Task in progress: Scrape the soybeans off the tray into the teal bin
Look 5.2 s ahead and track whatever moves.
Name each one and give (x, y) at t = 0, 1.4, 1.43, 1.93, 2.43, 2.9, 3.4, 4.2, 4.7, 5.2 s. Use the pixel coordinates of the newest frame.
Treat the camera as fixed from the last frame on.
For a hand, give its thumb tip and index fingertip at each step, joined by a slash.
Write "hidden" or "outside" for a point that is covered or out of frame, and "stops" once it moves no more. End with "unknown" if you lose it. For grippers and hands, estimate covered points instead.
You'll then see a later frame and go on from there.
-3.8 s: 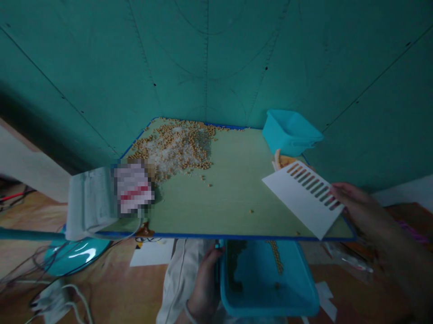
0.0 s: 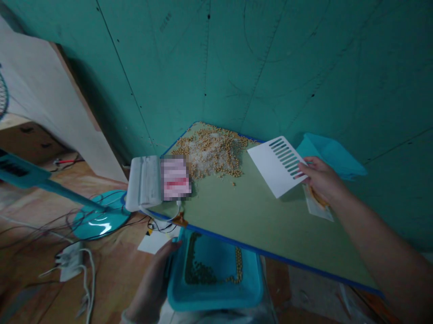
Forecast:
white slotted plastic scraper: (278, 166) (263, 185) (263, 185) (260, 185) (256, 185) (249, 183) (248, 185) (244, 195) (242, 213) (243, 219)
teal bin with soybeans: (215, 270) (215, 273) (215, 273) (216, 273) (218, 272) (216, 271) (217, 273) (219, 270) (220, 273) (226, 275)
small bunch of loose soybeans: (234, 181) (229, 184) (229, 184) (228, 184) (227, 189) (226, 191) (227, 194) (223, 208) (219, 234) (226, 239)
left hand: (180, 239)/(179, 235) (183, 247)/(188, 241) (183, 247)/(188, 241) (185, 247)/(185, 235) (186, 246)/(187, 235) (184, 246)/(184, 233) (185, 246)/(190, 238) (183, 242)/(181, 242) (183, 241)/(186, 238) (187, 243)/(190, 238)
right hand: (298, 164)/(302, 162) (279, 174)/(279, 173) (279, 174)/(278, 173) (276, 174)/(276, 174) (272, 173)/(272, 173) (265, 171)/(265, 170) (264, 173)/(263, 172) (256, 180)/(254, 178) (255, 193)/(253, 193) (259, 199)/(257, 199)

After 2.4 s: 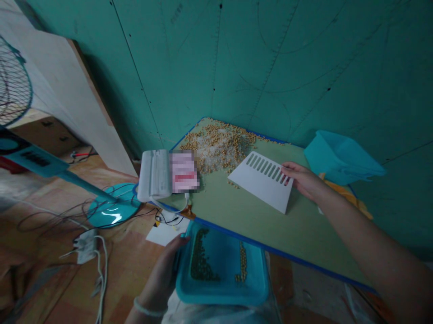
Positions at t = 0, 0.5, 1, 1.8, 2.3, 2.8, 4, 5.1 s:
white slotted plastic scraper: (263, 181) (256, 179) (255, 181) (250, 190) (248, 208) (249, 214) (262, 207) (238, 188)
teal bin with soybeans: (223, 264) (221, 263) (222, 264) (224, 262) (225, 265) (231, 267) (217, 243) (218, 252)
small bunch of loose soybeans: (233, 184) (232, 187) (233, 189) (228, 203) (224, 228) (232, 233) hidden hidden
left hand: (192, 237)/(193, 227) (190, 237)/(191, 225) (191, 237)/(196, 230) (189, 234)/(188, 233) (189, 232)/(192, 230) (193, 234)/(196, 230) (189, 236)/(187, 237) (185, 241)/(183, 242)
right hand: (280, 169)/(280, 169) (273, 168)/(272, 166) (272, 169)/(271, 168) (263, 176)/(261, 174) (262, 188)/(259, 188) (266, 195)/(264, 195) (287, 190)/(279, 192) (255, 168)/(252, 169)

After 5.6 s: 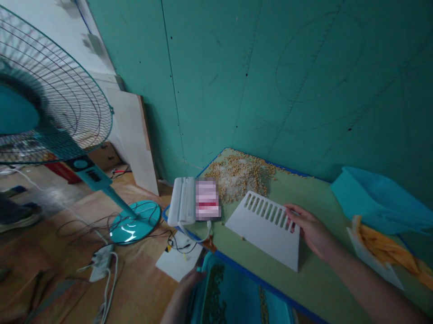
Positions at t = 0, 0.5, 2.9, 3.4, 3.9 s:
white slotted plastic scraper: (266, 228) (274, 255) (257, 224) (250, 225) (252, 231)
teal bin with soybeans: (239, 297) (239, 294) hidden hidden (207, 295)
right hand: (285, 210)/(282, 209) (293, 230)/(287, 231) (275, 205)/(272, 205) (266, 204)/(264, 203) (267, 209)/(265, 208)

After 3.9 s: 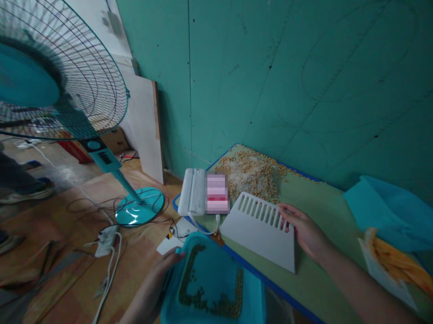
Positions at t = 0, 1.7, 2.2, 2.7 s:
white slotted plastic scraper: (260, 229) (267, 247) (267, 250) (265, 256)
left hand: (184, 257)/(184, 250) (187, 245)/(191, 243) (186, 250)/(183, 246) (183, 250)/(184, 246)
right hand: (278, 209)/(276, 208) (289, 225)/(284, 225) (287, 227)/(283, 227) (285, 232)/(280, 231)

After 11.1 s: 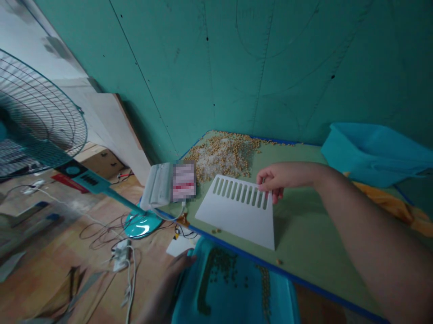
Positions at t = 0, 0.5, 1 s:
white slotted plastic scraper: (238, 209) (236, 210) (227, 211)
teal bin with soybeans: (234, 288) (215, 283) (198, 279)
right hand: (257, 191)/(262, 192) (256, 191)/(259, 193) (244, 192)/(249, 196)

